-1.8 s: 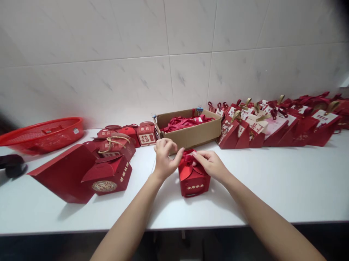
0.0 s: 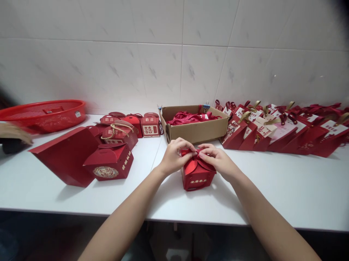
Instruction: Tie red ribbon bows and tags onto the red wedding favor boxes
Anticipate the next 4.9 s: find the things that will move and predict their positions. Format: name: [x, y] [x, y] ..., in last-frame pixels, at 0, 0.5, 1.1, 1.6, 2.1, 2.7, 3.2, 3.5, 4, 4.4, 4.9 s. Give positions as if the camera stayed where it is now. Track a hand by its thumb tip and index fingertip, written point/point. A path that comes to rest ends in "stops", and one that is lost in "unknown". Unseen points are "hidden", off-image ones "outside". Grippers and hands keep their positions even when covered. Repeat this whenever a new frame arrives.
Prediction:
red satin ribbon: [196, 153] [197, 152] [199, 156] [198, 157] [200, 156] [201, 156] [200, 157] [200, 157] [199, 162] [198, 163] [200, 160]
left hand: [194, 153]/[195, 154] [195, 153]/[195, 152] [193, 156]/[193, 157] [189, 156]/[193, 155] [192, 155]/[195, 156] [194, 155]/[196, 155] [195, 155]/[197, 155] [194, 153]/[197, 153] [194, 151]/[195, 147] [192, 149]/[193, 146] [195, 155]/[193, 159]
right hand: [198, 154]/[197, 158] [199, 150]/[194, 154] [202, 151]/[199, 156] [204, 153]/[199, 144] [221, 152]/[227, 170] [206, 146]/[199, 140] [218, 147]/[216, 154] [204, 155]/[198, 150] [209, 158]/[196, 159] [208, 159]/[197, 165] [207, 157]/[205, 157]

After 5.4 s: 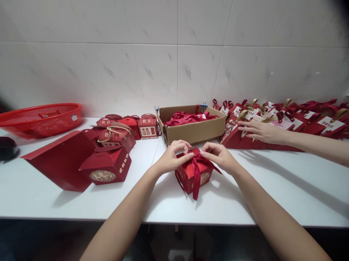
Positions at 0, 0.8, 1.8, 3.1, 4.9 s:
red favor box with gold emblem and cord handle: [194, 173] [193, 174] [192, 174] [194, 177] [259, 173]
red satin ribbon: [196, 159] [194, 160] [194, 160] [198, 162] [261, 158]
left hand: [193, 155]/[185, 159] [195, 153]/[180, 161] [197, 158]/[183, 159] [199, 160]/[180, 160] [188, 143]/[185, 146]
right hand: [201, 153]/[204, 157] [203, 156]/[207, 159] [203, 152]/[207, 154] [202, 151]/[206, 154] [261, 180]/[298, 162]

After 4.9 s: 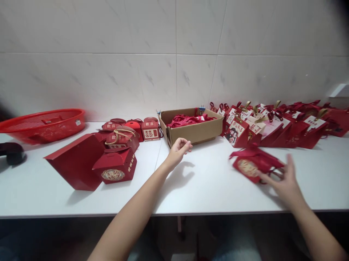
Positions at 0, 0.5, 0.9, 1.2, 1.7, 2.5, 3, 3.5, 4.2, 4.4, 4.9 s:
red favor box with gold emblem and cord handle: [254, 166] [310, 150] stops
red satin ribbon: [255, 153] [313, 140] stops
red favor box with gold emblem: [116, 166] [116, 166] [119, 167] [163, 166] [186, 160] [186, 160] [186, 160] [185, 160] [186, 163] [186, 164] [189, 167]
red satin ribbon: hidden hidden hidden hidden hidden [198, 119] [212, 84] [254, 136] [223, 172] [223, 172] [220, 174]
left hand: [190, 142]/[188, 145] [160, 150]/[144, 138] [129, 170]/[94, 160] [158, 177]/[145, 154] [171, 154]/[171, 146] [160, 142]/[159, 143] [163, 143]/[161, 143] [177, 155]/[168, 141] [179, 146]/[182, 147] [185, 148]/[186, 150] [190, 149]/[193, 152]
right hand: [256, 173]/[286, 156] [274, 169]/[320, 166] unknown

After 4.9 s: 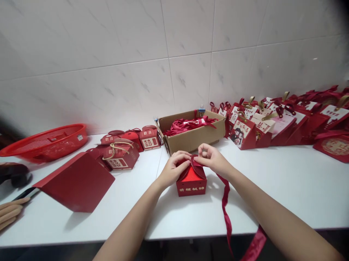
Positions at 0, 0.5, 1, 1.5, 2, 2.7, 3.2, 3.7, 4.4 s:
red favor box with gold emblem: [191, 179] [192, 178] [194, 182] stops
red satin ribbon: [226, 190] [217, 196] [217, 198] [216, 209] [215, 208] [210, 180] [191, 172] [193, 177] [192, 179]
left hand: [190, 161]/[194, 163] [186, 158]/[187, 160] [187, 173]/[184, 160] [184, 175]/[180, 160] [189, 175]/[184, 160] [165, 146]/[166, 154] [132, 129]/[133, 139] [109, 127]/[111, 137] [151, 115]/[146, 99]
right hand: [193, 157]/[201, 155] [192, 159]/[192, 162] [196, 159]/[199, 163] [192, 168]/[194, 171] [191, 165]/[193, 168] [222, 190]/[218, 206] [226, 175]/[224, 182] [236, 141]/[240, 142] [211, 113]/[208, 114]

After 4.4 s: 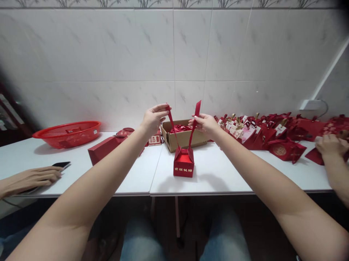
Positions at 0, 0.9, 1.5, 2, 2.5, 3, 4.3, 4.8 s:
red satin ribbon: [184, 149] [185, 149] [186, 148] [184, 134] [184, 131] [183, 130] [182, 129] [181, 156]
left hand: [168, 113]/[166, 106] [179, 106]/[172, 100] [178, 106]/[171, 102] [187, 108]/[181, 102] [178, 107]/[181, 118] [180, 124]/[182, 127] [170, 122]/[170, 123] [140, 155]/[139, 158]
right hand: [196, 116]/[195, 116] [191, 112]/[193, 110] [195, 109]/[197, 109] [183, 105]/[184, 110] [185, 109]/[185, 111] [189, 121]/[190, 128] [196, 120]/[195, 127] [225, 157]/[225, 164]

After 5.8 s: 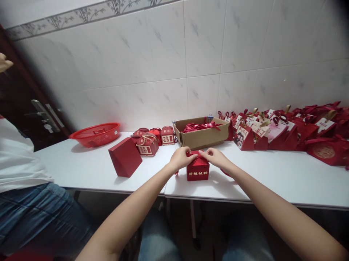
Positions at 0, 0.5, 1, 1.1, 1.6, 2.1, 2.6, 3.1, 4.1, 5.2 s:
red favor box with gold emblem: [197, 167] [197, 169] [198, 169] [199, 171] [200, 171] [200, 171] [200, 171] [197, 174] stops
left hand: [197, 155]/[191, 156] [194, 155]/[189, 158] [195, 157]/[190, 158] [196, 158]/[191, 159] [195, 150]/[193, 151] [197, 145]/[196, 147] [190, 156]/[185, 164] [195, 149]/[196, 151] [194, 159]/[194, 160] [196, 160]/[196, 161]
right hand: [200, 154]/[207, 157] [201, 157]/[208, 155] [203, 150]/[200, 153] [199, 150]/[196, 152] [201, 147]/[199, 146] [198, 153]/[197, 154] [200, 154]/[200, 156] [197, 161]/[200, 165] [197, 156]/[197, 156] [195, 156]/[196, 161]

